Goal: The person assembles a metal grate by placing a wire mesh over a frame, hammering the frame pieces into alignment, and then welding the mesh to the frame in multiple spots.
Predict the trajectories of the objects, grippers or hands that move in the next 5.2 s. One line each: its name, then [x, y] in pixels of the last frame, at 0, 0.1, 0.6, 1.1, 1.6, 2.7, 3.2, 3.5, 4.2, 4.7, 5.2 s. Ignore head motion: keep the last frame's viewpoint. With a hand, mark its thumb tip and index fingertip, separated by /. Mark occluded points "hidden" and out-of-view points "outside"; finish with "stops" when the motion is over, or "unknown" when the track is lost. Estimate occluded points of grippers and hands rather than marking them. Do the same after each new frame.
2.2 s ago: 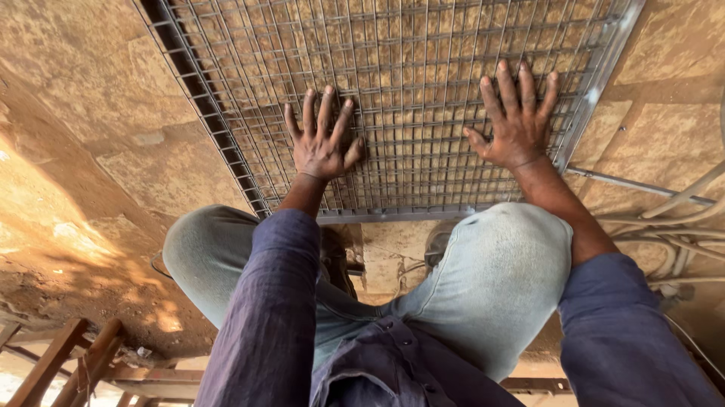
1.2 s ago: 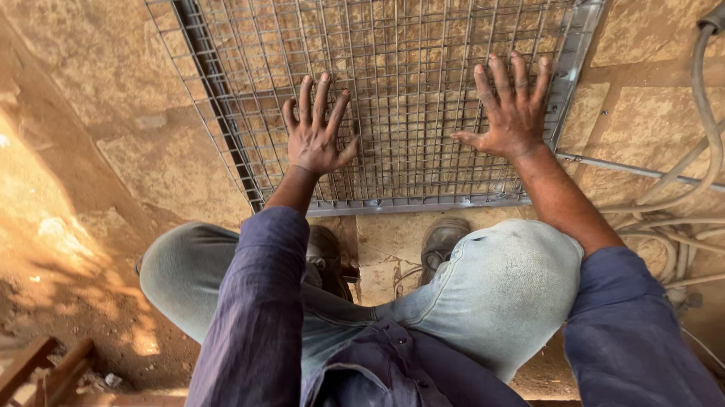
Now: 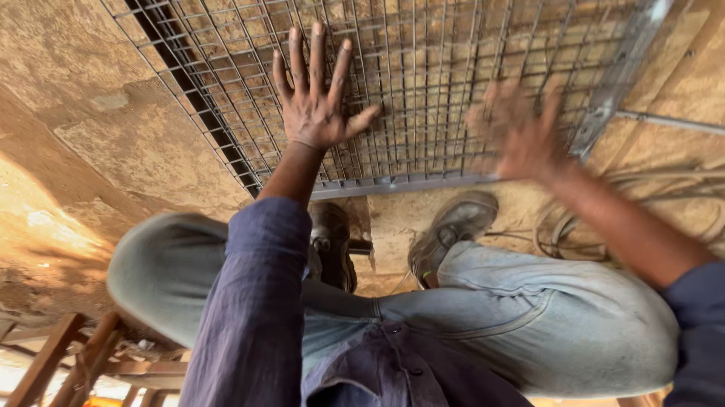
wire mesh sheet: [391, 74] [394, 75] [402, 90] [394, 98] [410, 95] [415, 93] [406, 107] [405, 101] [394, 89] [390, 64] [401, 67]
left hand: [381, 108]/[345, 42] [381, 107]/[345, 41] [381, 113]/[340, 50] [377, 125]/[339, 61] [388, 161]/[357, 107] [341, 189]/[330, 159] [335, 201]/[328, 179] [373, 204]/[346, 180] [380, 94]/[333, 21] [393, 77]/[339, 8] [397, 78]/[342, 16]
right hand: [469, 175]/[479, 113] [458, 206]/[455, 155] [459, 184]/[456, 152] [448, 194]/[450, 144] [451, 186]/[456, 135] [447, 181]/[457, 139] [443, 181]/[452, 151] [445, 184]/[455, 155] [452, 196]/[450, 157] [494, 87]/[525, 6] [486, 89]/[528, 4]

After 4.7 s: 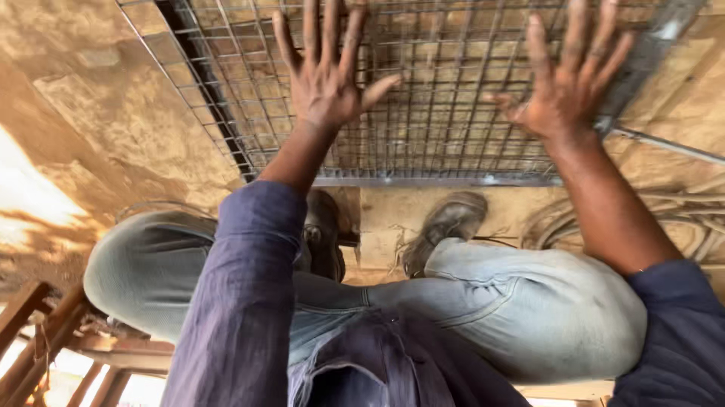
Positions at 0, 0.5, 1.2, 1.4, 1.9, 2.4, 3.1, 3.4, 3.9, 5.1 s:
wire mesh sheet: [402, 74] [412, 77] [413, 76] [413, 77] [414, 74] [414, 58] [408, 36] [403, 21] outside outside
left hand: [405, 86]/[359, 12] [408, 87]/[359, 21] [402, 72]/[361, 14] [401, 69]/[364, 11] [403, 70]/[365, 10] [401, 73]/[360, 11] [393, 77]/[354, 14] [394, 73]/[355, 6] [390, 79]/[346, 13] [381, 82]/[339, 15]
right hand: [499, 107]/[537, 34] [492, 109]/[541, 31] [491, 103]/[537, 28] [490, 96]/[533, 19] [490, 102]/[537, 26] [493, 101]/[539, 26] [483, 98]/[524, 26] [484, 93]/[525, 20] [479, 99]/[518, 26] [478, 99]/[514, 25]

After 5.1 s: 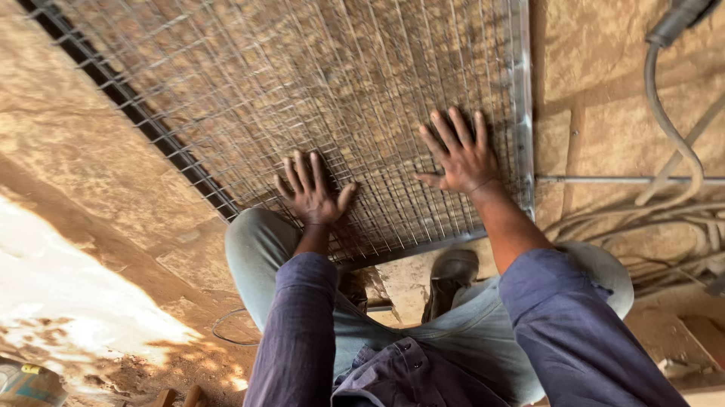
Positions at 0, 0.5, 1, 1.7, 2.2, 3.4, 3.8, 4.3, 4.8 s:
wire mesh sheet: [328, 96] outside outside outside stops
black and blue welding electrode holder: [685, 15] [685, 15] [685, 15] [685, 15] [685, 15] [685, 15] [685, 15] [685, 15] outside
left hand: [352, 185]/[312, 154] [352, 181]/[313, 149] [347, 183]/[306, 154] [443, 8]/outside outside [431, 0]/outside outside outside [638, 57]/outside
right hand: [418, 180]/[423, 128] [418, 181]/[422, 127] [417, 178]/[420, 126] [418, 184]/[416, 131] [436, 167]/[424, 124] [428, 182]/[437, 131] [451, 239]/[489, 228] [449, 225]/[482, 223] [444, 223]/[477, 219]

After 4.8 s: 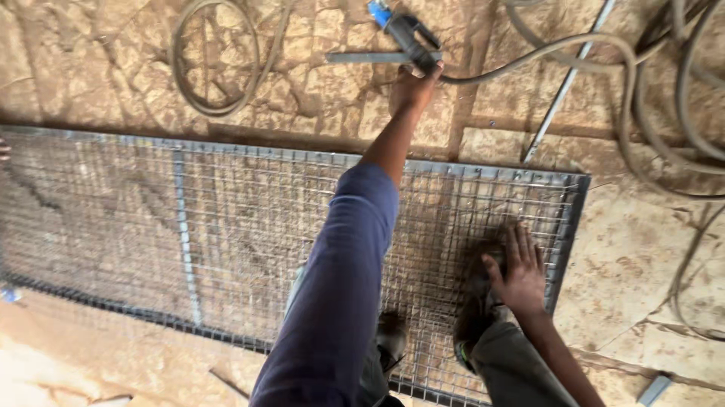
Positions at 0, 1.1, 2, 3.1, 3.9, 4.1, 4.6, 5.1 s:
black and blue welding electrode holder: [404, 37] outside [700, 349] [684, 338] [690, 340] stops
flat grey metal strip: [374, 58] [374, 58] [462, 209] [484, 191] [467, 204] [472, 199] [453, 193] [455, 187]
left hand: [442, 63]/[407, 64] [457, 135]/[472, 126] [423, 223]/[424, 210] [458, 189]/[451, 202] [447, 212]/[446, 204] [449, 209]/[460, 197] [414, 204]/[447, 188] [438, 191]/[451, 177]
right hand: [486, 258]/[511, 227] [717, 292]/outside [661, 343]/[715, 353] [647, 337]/[700, 342] [493, 218]/[511, 184] stops

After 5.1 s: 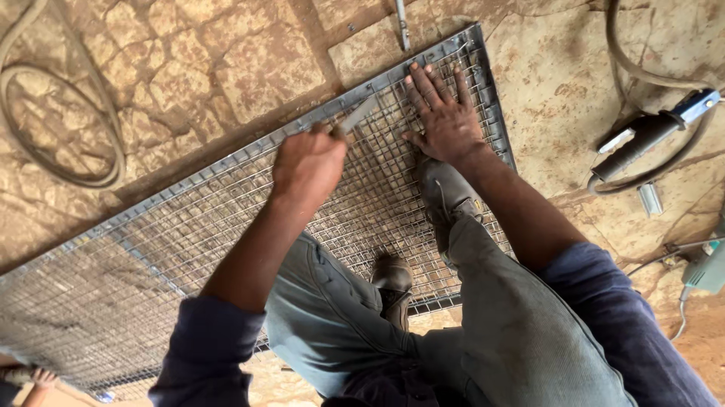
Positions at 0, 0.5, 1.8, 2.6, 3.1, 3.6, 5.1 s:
flat grey metal strip: [346, 124] [355, 128] [322, 119] [254, 42] stops
left hand: [325, 143]/[331, 119] [342, 136]/[341, 124] [311, 154]/[303, 128] [380, 140]/[377, 93] [385, 141]/[376, 93] [267, 158]/[233, 128] [268, 157]/[203, 184]
right hand: [403, 134]/[405, 81] [403, 136]/[404, 84] [403, 136]/[403, 83] [398, 135]/[403, 83] [399, 134]/[400, 82] [397, 140]/[402, 79] [326, 163]/[292, 113]

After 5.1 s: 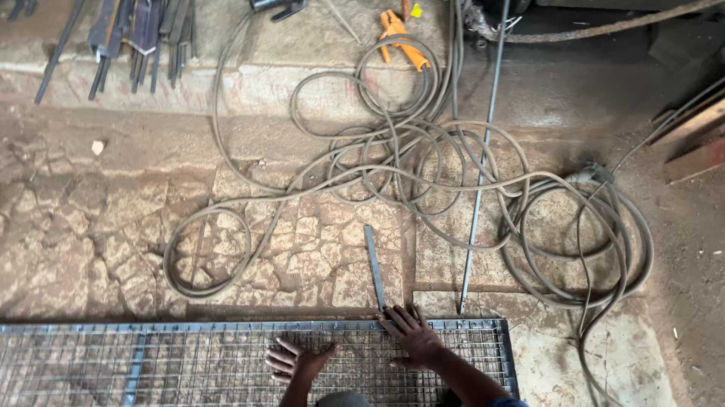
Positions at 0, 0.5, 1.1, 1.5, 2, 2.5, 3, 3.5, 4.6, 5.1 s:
left hand: [339, 341]/[272, 336] [339, 344]/[273, 339] [337, 339]/[271, 335] [338, 355]/[292, 361] [326, 350]/[267, 345] [316, 354]/[264, 339] [299, 380]/[272, 350] [401, 359]/[396, 317] [462, 339]/[441, 321] [451, 344]/[426, 323]
right hand: [389, 366]/[381, 318] [392, 368]/[381, 319] [382, 358]/[380, 316] [388, 364]/[390, 314] [386, 335]/[405, 298] outside/[571, 376] outside outside outside outside

